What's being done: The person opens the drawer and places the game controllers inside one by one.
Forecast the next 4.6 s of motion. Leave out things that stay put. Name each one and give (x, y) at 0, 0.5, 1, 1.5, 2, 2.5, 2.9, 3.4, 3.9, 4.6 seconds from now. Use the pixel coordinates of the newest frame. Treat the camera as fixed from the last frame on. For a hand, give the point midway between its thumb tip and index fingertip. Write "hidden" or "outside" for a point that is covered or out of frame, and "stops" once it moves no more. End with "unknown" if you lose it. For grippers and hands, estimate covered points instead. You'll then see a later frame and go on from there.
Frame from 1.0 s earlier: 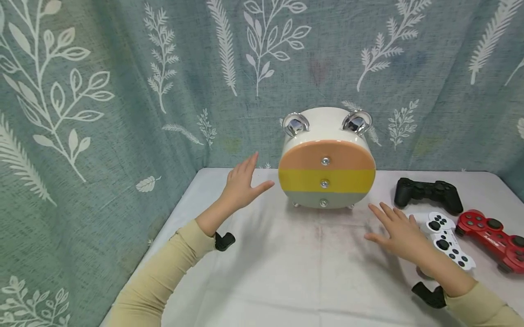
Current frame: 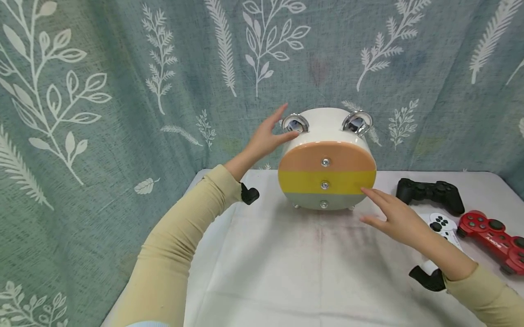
left hand: (283, 119) (295, 118) (296, 123) stops
right hand: (350, 202) (349, 196) (347, 191) (347, 175) (334, 165) (320, 161) (310, 164) (309, 165) (310, 166) (311, 178)

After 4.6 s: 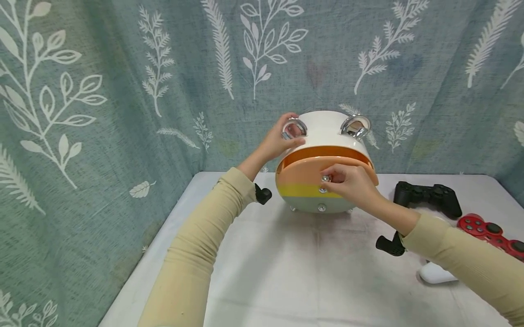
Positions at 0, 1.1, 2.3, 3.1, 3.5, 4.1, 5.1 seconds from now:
orange drawer: (325, 170) (326, 181) (328, 190) stops
right hand: (309, 181) (312, 202) (313, 222) (314, 223) (314, 222) (342, 214) (428, 212)

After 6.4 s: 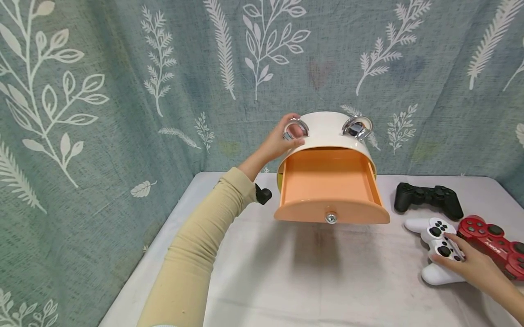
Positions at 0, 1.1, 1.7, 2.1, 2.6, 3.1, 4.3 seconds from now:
white game controller: (441, 244) (444, 233) (450, 202) (447, 184) (433, 170) (404, 160) (352, 159)
right hand: (429, 243) (432, 233) (440, 201) (438, 184) (425, 171) (394, 166) (345, 165)

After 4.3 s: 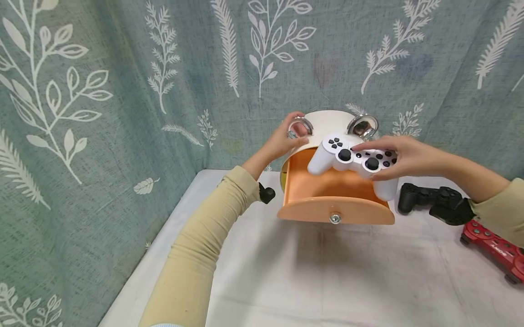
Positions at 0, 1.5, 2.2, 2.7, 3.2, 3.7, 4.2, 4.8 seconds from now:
white game controller: (359, 159) (334, 171) stops
right hand: (350, 164) (322, 176) (324, 174) (326, 175) (332, 174) (350, 173) (351, 203) (327, 230)

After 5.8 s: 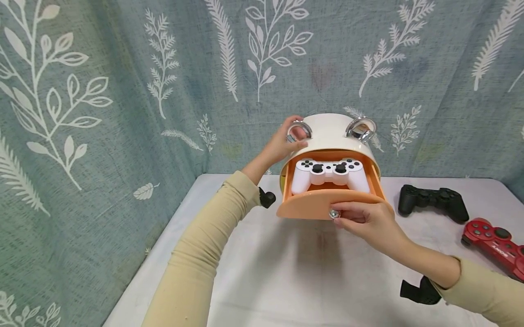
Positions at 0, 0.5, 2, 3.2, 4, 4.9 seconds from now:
orange drawer: (333, 192) (332, 185) (329, 165) stops
right hand: (322, 216) (321, 201) (317, 171) (323, 188) (314, 192) (313, 203)

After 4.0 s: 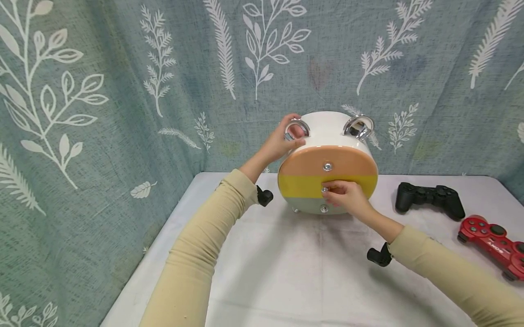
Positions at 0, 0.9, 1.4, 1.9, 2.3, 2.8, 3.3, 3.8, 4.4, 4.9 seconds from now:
yellow drawer: (326, 187) (326, 193) (328, 198) (331, 205) (332, 210) (331, 213) stops
right hand: (312, 190) (311, 201) (313, 209) (317, 224) (317, 231) (315, 239) (314, 240) (313, 240) (314, 244) (320, 243)

